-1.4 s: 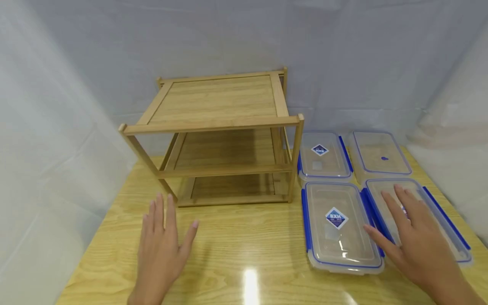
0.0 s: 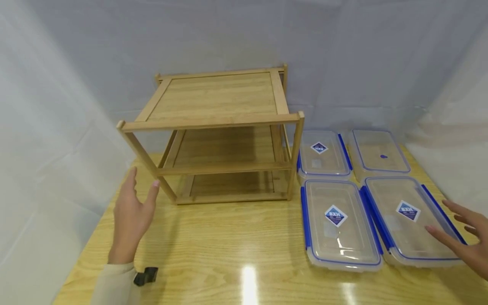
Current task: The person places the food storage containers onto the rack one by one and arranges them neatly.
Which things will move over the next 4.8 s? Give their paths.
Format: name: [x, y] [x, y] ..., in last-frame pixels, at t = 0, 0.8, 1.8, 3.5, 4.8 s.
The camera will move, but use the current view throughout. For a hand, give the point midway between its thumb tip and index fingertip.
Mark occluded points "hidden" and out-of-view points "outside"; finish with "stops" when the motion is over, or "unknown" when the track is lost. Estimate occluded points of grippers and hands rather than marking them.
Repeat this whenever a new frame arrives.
large clear food container with blue clips: [409, 219] [409, 219] [410, 220] [424, 190] [381, 115]
left hand: [144, 173] [149, 166] [156, 165] stops
right hand: [425, 208] [429, 217] [431, 218] [442, 186] [404, 105]

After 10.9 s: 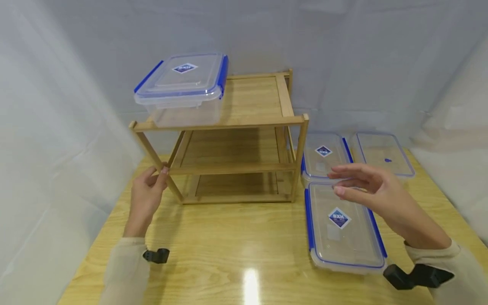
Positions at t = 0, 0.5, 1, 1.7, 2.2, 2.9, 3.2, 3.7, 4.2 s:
large clear food container with blue clips: [343, 226] [343, 226] [343, 226] [343, 226] [343, 226] [343, 226] [345, 227] [351, 220] [358, 205]
right hand: [325, 177] [348, 197] [361, 203] [358, 209] [356, 212] [356, 214] [358, 214] [366, 206] [374, 193]

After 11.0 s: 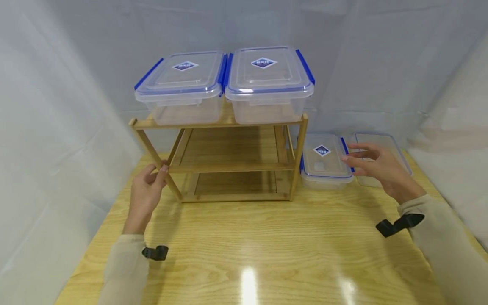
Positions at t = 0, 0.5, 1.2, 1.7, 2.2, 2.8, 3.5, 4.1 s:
clear food container with blue clips: [325, 159] [325, 159] [325, 159] [324, 159] [324, 161] [322, 163] [325, 161] [339, 155]
right hand: [337, 151] [343, 164] [342, 167] [338, 165] [334, 166] [334, 167] [339, 166] [354, 165]

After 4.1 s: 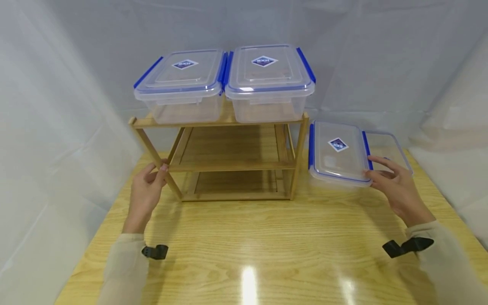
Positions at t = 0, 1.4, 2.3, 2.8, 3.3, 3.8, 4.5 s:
clear food container with blue clips: [339, 154] [359, 178] [353, 209] [320, 218] [279, 215] [245, 189] [216, 163]
right hand: [355, 165] [387, 195] [390, 212] [358, 213] [318, 207] [280, 190] [246, 164]

